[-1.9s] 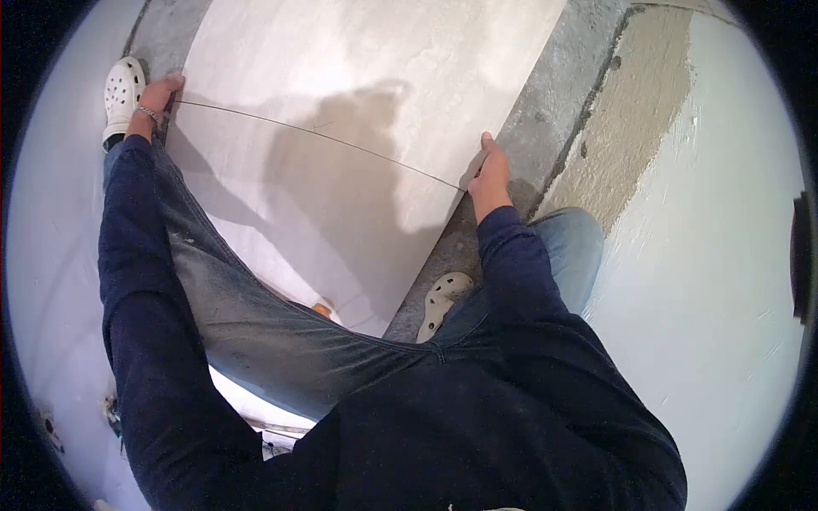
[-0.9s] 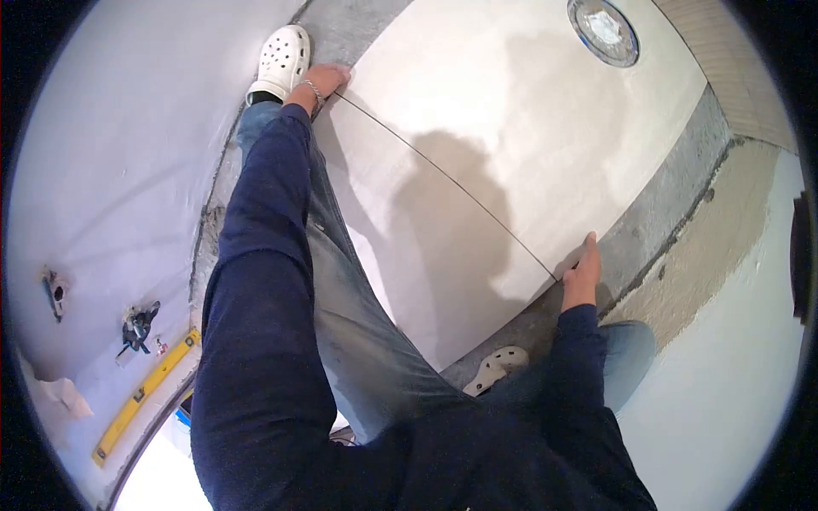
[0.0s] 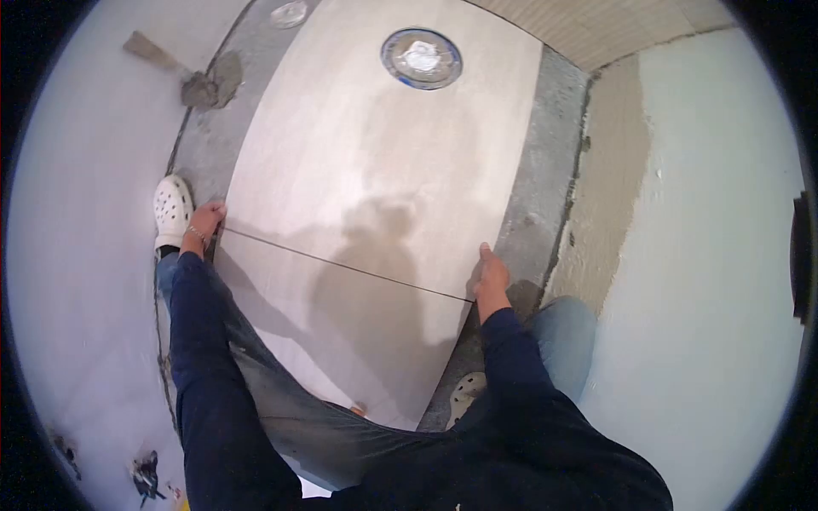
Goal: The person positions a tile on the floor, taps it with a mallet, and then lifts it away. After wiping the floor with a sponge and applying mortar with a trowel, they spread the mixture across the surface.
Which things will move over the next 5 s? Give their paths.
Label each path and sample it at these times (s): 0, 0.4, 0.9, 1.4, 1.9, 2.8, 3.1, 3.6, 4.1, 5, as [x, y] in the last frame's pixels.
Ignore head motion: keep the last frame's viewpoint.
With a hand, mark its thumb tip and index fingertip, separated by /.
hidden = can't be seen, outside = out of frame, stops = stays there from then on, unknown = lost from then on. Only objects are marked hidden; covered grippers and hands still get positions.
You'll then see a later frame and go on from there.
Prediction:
large beige tile with round hole: [390, 134] [391, 129] [384, 129] [370, 145] [362, 154] [375, 189] [377, 190] [378, 188] [368, 164] [361, 161]
right hand: [485, 245]/[486, 255] [486, 242]/[486, 251] [485, 243]/[485, 252] [482, 243]/[478, 249] [486, 242]/[477, 246] [484, 244]/[482, 248] [482, 243]/[482, 249] [484, 245]/[482, 248] [480, 243]/[472, 246] [482, 243]/[469, 249]

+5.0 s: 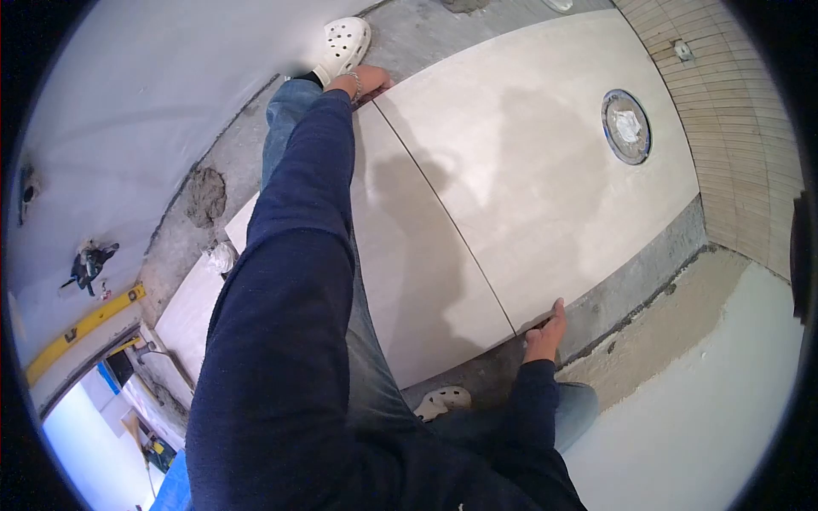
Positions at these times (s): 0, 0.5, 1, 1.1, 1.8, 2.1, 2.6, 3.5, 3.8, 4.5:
large beige tile with round hole: [543, 164] [545, 162] [543, 161] [544, 162] [546, 174] [538, 189] [527, 188] [566, 166] [571, 165] [592, 171]
left hand: [385, 91]/[381, 95] [379, 92]/[380, 93] [383, 87]/[382, 90] [384, 89]/[384, 93] [389, 88]/[392, 94] [391, 84]/[394, 92] [382, 83]/[389, 89] [385, 85]/[387, 94] [379, 86]/[381, 94] [413, 96]/[410, 80]
right hand: [563, 300]/[548, 295] [562, 300]/[547, 297] [561, 299]/[548, 295] [561, 299]/[547, 297] [562, 300]/[551, 296] [559, 302]/[552, 300] [560, 300]/[552, 301] [563, 300]/[555, 310] stops

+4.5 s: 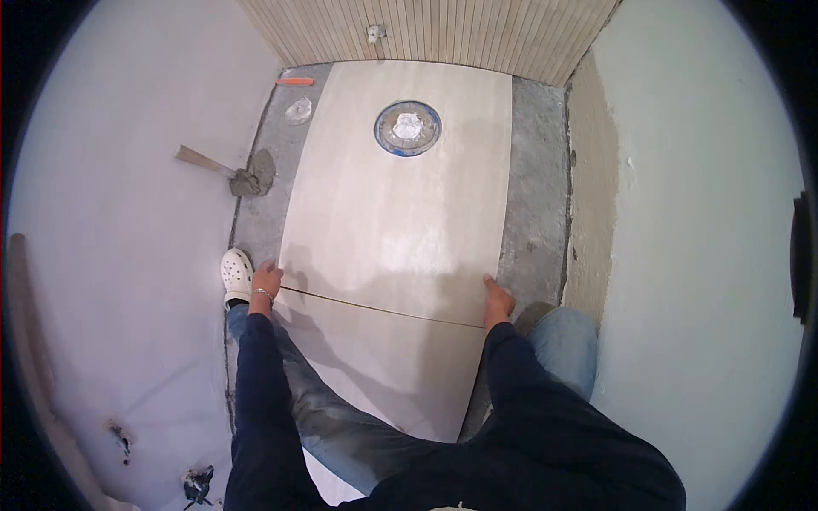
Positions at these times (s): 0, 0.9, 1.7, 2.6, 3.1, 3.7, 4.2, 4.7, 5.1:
large beige tile with round hole: [399, 192] [400, 186] [404, 190] [396, 188] [398, 188] [400, 190] [399, 192] [396, 208] [401, 199]
left hand: [277, 271]/[272, 262] [383, 293]/[392, 281] [328, 330]/[338, 329] [355, 368]/[362, 367] [361, 371]/[367, 368] [361, 377]/[368, 376] [360, 373]/[367, 370] [357, 366]/[365, 364] [345, 352]/[351, 350]

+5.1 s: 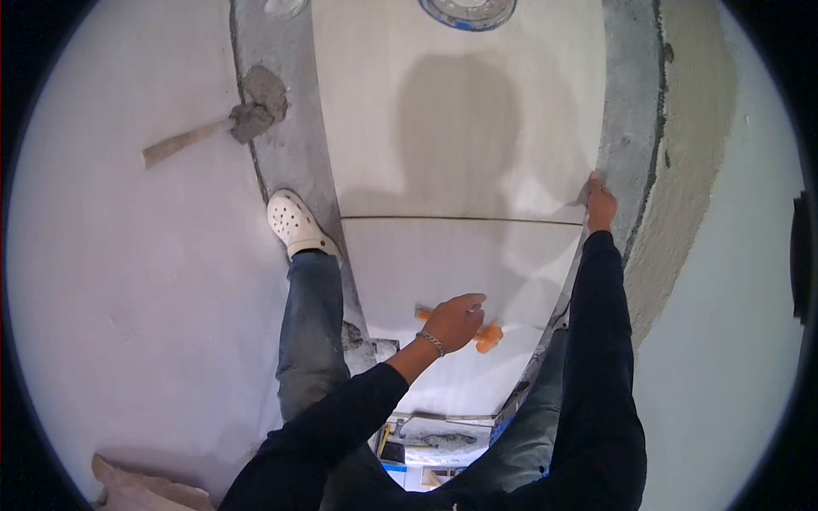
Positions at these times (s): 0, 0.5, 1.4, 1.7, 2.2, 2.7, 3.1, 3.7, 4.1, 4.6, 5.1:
large beige tile with round hole: [463, 74] [464, 74] [465, 83] [465, 72] [466, 75] [504, 89] [707, 95] hidden hidden hidden hidden
left hand: [481, 311]/[480, 300] [466, 294]/[462, 281] [333, 183]/[328, 200] [329, 189]/[313, 203] [313, 207]/[301, 221] [298, 266]/[288, 276] [119, 369]/[150, 323] unknown
right hand: [592, 174]/[592, 187] [595, 169]/[595, 186] [606, 178]/[595, 191] [607, 189]/[598, 203] [629, 200]/[619, 212] [673, 256]/[658, 267] [782, 309]/[758, 318] unknown

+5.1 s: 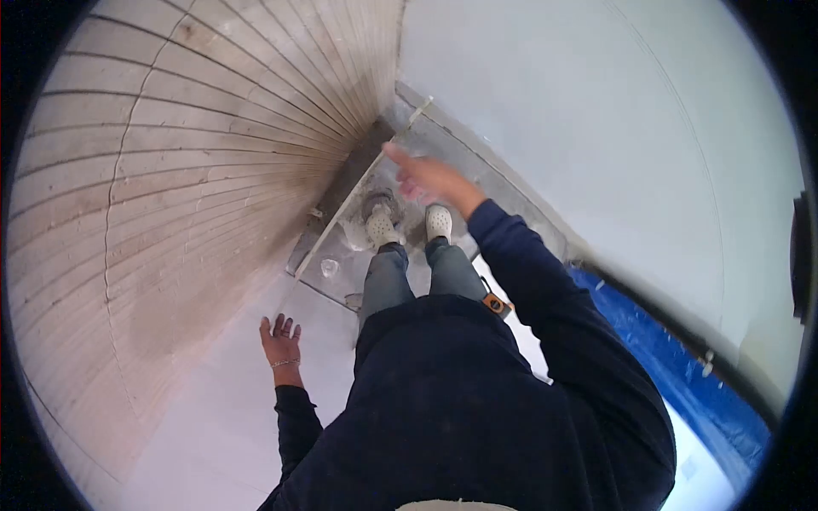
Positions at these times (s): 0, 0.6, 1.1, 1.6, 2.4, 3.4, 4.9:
large beige tile with round hole: [358, 189] [391, 211] [508, 252] [576, 255] [591, 239] [631, 271] [631, 271]
left hand: [260, 322]/[267, 318] [292, 337]/[300, 332] [431, 301]/[431, 301] [592, 238]/[588, 241] [623, 209]/[617, 216] [603, 222]/[597, 213] [587, 303]/[585, 291]
right hand: [391, 152]/[405, 185] [441, 203]/[440, 219] [610, 284]/[601, 286] [654, 301]/[651, 307] [660, 287]/[657, 292] [400, 309]/[392, 303] [421, 345]/[421, 337]

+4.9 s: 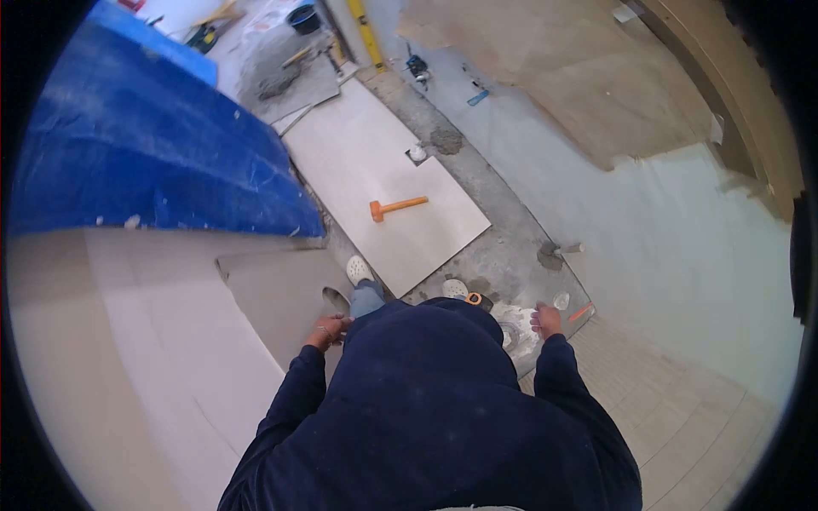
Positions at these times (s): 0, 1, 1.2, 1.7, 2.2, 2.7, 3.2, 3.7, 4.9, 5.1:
left hand: [352, 319]/[349, 319] [334, 281]/[341, 273] [335, 286]/[335, 287] [320, 275]/[322, 267] [318, 257]/[324, 244] [324, 283]/[325, 280] [336, 293]/[336, 287] [354, 295]/[351, 293] [336, 298]/[340, 290] [334, 291]/[337, 284]
right hand: [538, 303]/[533, 309] [488, 327]/[484, 334] [496, 310]/[492, 314] [479, 343]/[475, 347] [459, 364]/[452, 364] [559, 274]/[508, 232] [476, 390]/[483, 388] [516, 352]/[511, 352] [505, 391]/[497, 392] [472, 400]/[469, 398]

